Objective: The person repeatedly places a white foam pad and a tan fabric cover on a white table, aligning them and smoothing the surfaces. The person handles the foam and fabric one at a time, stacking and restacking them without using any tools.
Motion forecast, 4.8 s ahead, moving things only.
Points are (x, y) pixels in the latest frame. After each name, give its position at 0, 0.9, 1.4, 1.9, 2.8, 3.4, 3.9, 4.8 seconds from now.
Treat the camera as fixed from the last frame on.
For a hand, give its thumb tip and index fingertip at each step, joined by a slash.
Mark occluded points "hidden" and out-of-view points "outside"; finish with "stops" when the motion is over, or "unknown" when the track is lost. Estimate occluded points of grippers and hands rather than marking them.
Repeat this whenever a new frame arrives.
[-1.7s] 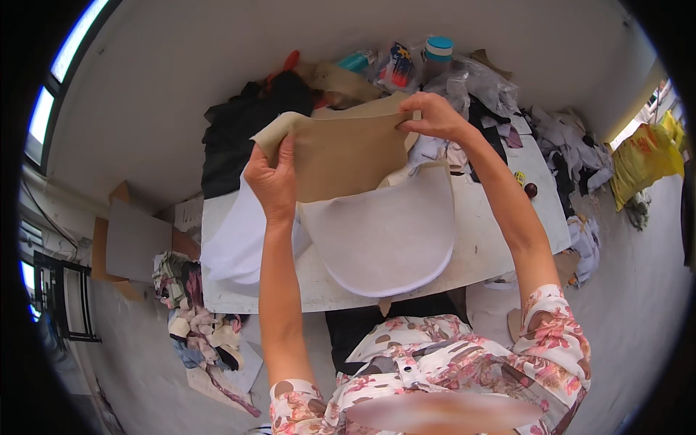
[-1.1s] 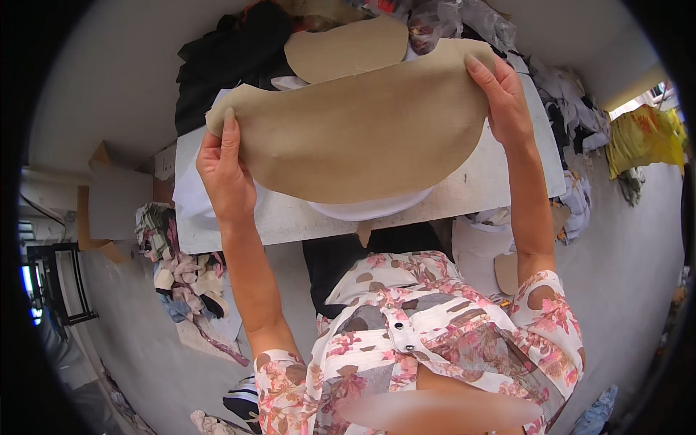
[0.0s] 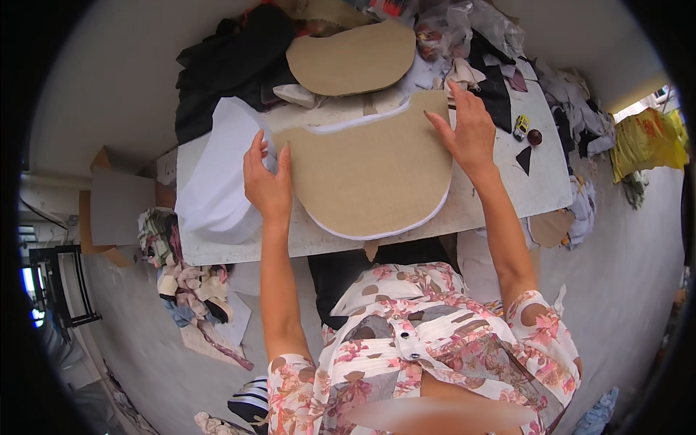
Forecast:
tan fabric piece: (370, 177) (343, 194) (343, 194) (343, 194) (343, 194) hidden hidden hidden
thin white sheet: (220, 169) (220, 169) (219, 181) (216, 212) (299, 213) (375, 197) (374, 179) (372, 178)
left hand: (286, 147)/(263, 135) (225, 233)/(209, 222) (204, 224)/(200, 222) (187, 251)/(175, 255) (237, 258)/(213, 258) (275, 171)/(268, 162) (288, 153)/(278, 141) (345, 173)/(333, 139)
right hand: (433, 110)/(447, 85) (279, 197)/(279, 193) (246, 211)/(234, 200) (257, 168)/(233, 167) (400, 126)/(383, 121) (460, 128)/(456, 124) (442, 124)/(448, 125) (390, 161)/(389, 120)

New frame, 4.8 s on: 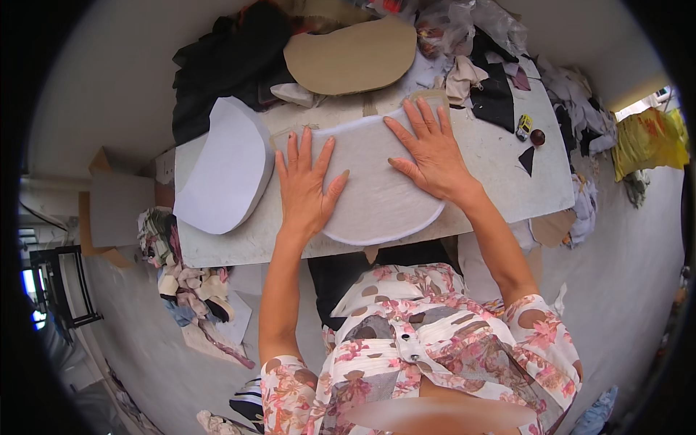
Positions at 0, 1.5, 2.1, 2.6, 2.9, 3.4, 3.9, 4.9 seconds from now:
tan fabric piece: (352, 61) (337, 77) (353, 129) (368, 180) (370, 181) (367, 181) (351, 188) (351, 188)
left hand: (344, 175)/(331, 140) (300, 52)/(299, 43) (204, 120)/(216, 101) (263, 145)/(274, 138) (287, 143)/(282, 151) (283, 147)/(267, 138) (333, 166)/(320, 135) (215, 210)/(202, 208)
right hand: (390, 162)/(389, 120) (373, 60)/(357, 46) (486, 50)/(463, 40) (456, 98)/(444, 95) (432, 106)/(440, 102) (425, 105)/(439, 82) (397, 143)/(397, 106) (229, 193)/(233, 190)

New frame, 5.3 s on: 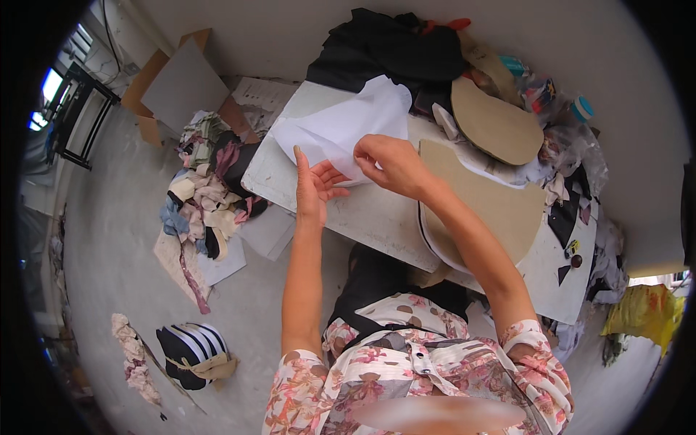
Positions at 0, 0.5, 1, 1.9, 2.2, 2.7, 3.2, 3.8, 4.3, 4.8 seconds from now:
thin white sheet: (348, 128) (343, 157) (398, 219) (468, 226) stops
tan fabric piece: (495, 125) (495, 125) (495, 125) (495, 125) (495, 125) (495, 125) (494, 124) (477, 148) (499, 126) (511, 204)
left hand: (299, 150)/(334, 157) (330, 163)/(331, 154) (271, 199)/(272, 183) (419, 152)/(410, 155) (416, 151)/(407, 149) (449, 202)/(453, 171) (444, 158)/(443, 133) (468, 104)/(460, 103) (458, 81)/(450, 76) (415, 118)/(422, 109)
right hand: (361, 161)/(363, 158) (356, 178)/(340, 141) (476, 229)/(485, 211) (530, 209)/(538, 197) (525, 207)/(539, 192) (498, 217)/(511, 188) (467, 122)/(472, 121) (487, 138)/(484, 130) (547, 150)/(545, 139) (592, 200)/(580, 187)

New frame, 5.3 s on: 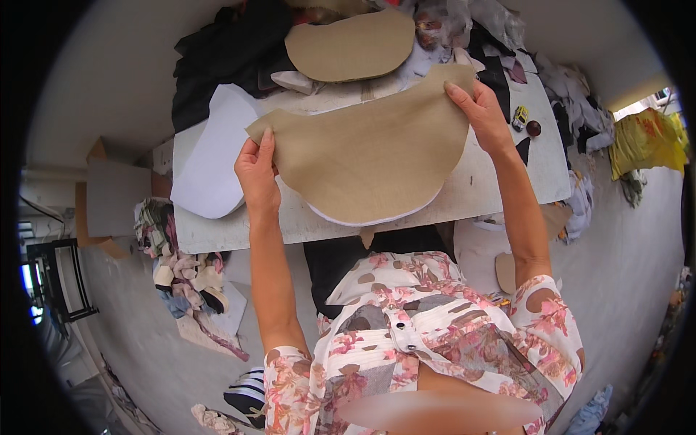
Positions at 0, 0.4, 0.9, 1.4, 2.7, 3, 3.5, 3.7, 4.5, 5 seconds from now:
thin white sheet: (214, 158) (214, 158) (214, 158) (214, 158) (217, 156) (195, 182) (230, 213) (238, 217) (230, 275) (304, 249)
left hand: (269, 132)/(274, 127) (281, 128)/(277, 135) (327, 143)/(311, 113) (329, 143)/(307, 114) (215, 181)/(198, 181) (205, 205)/(209, 188) (189, 259)/(208, 216) (226, 231)/(218, 219) (185, 288)/(184, 287) (191, 266)/(199, 260)
right hand: (448, 84)/(437, 86) (430, 92)/(439, 89) (402, 118)/(408, 75) (385, 98)/(386, 75) (214, 82)/(217, 92) (210, 131)/(213, 133) (265, 219)/(266, 216) (275, 229)/(257, 224) (295, 206)/(289, 183) (439, 194)/(443, 167)

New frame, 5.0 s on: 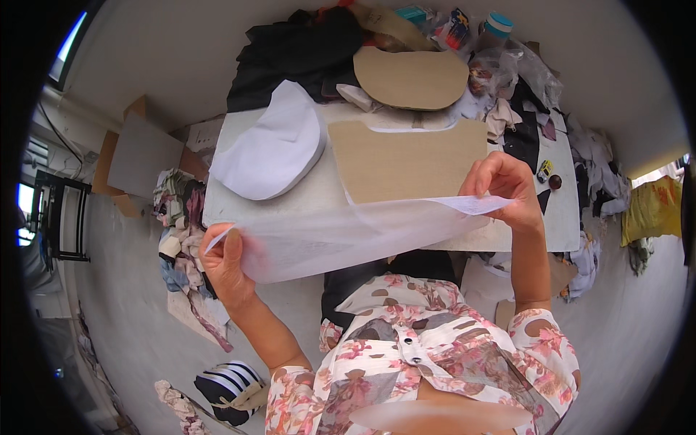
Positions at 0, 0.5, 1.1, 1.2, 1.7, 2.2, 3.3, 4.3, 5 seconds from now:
thin white sheet: (353, 234) (414, 191) (409, 184) (409, 183) (413, 183) (413, 183) (413, 183) (413, 183) hidden
tan fabric piece: (410, 80) (410, 80) (410, 80) (410, 80) (410, 80) (413, 78) (395, 78) (422, 171) (408, 183)
left hand: (230, 228)/(238, 226) (330, 147)/(333, 151) (336, 142)/(331, 148) (335, 143)/(328, 144) (381, 172)/(371, 141) (360, 140)/(348, 116) (357, 62)/(349, 61) (303, 132)/(301, 123) (338, 134)/(333, 138)
right hand: (475, 212)/(481, 190) (489, 150)/(493, 138) (472, 147)/(480, 129) (474, 145)/(483, 125) (433, 168)/(438, 134) (391, 91)/(396, 86) (444, 87)/(439, 74) (526, 125)/(513, 118) (471, 133)/(478, 136)

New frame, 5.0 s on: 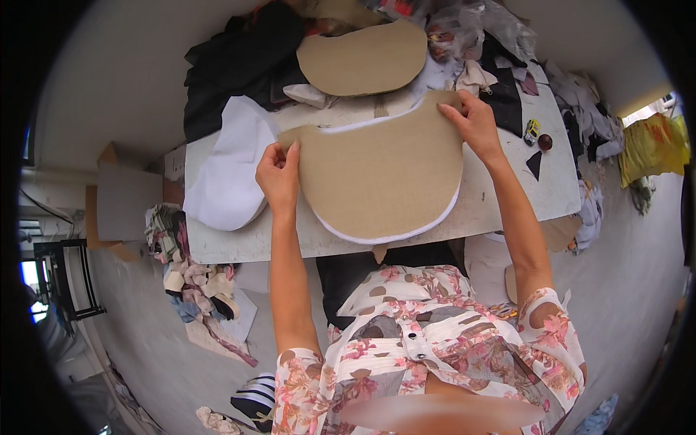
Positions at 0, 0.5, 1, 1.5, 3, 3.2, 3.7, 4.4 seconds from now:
thin white sheet: (231, 169) (231, 169) (231, 169) (229, 172) (345, 182) (329, 226) (326, 250) (385, 185)
left hand: (294, 143)/(292, 148) (310, 151)/(286, 131) (341, 164)/(321, 135) (213, 237)/(215, 229) (292, 189)/(294, 174) (279, 201)/(281, 192) (221, 273)/(227, 265) (293, 152)/(297, 157)
right hand: (439, 107)/(448, 107) (427, 122)/(438, 85) (412, 132)/(416, 100) (241, 205)/(240, 193) (355, 250)/(345, 237) (331, 232)/(295, 209) (445, 188)/(448, 172) (452, 120)/(453, 123)

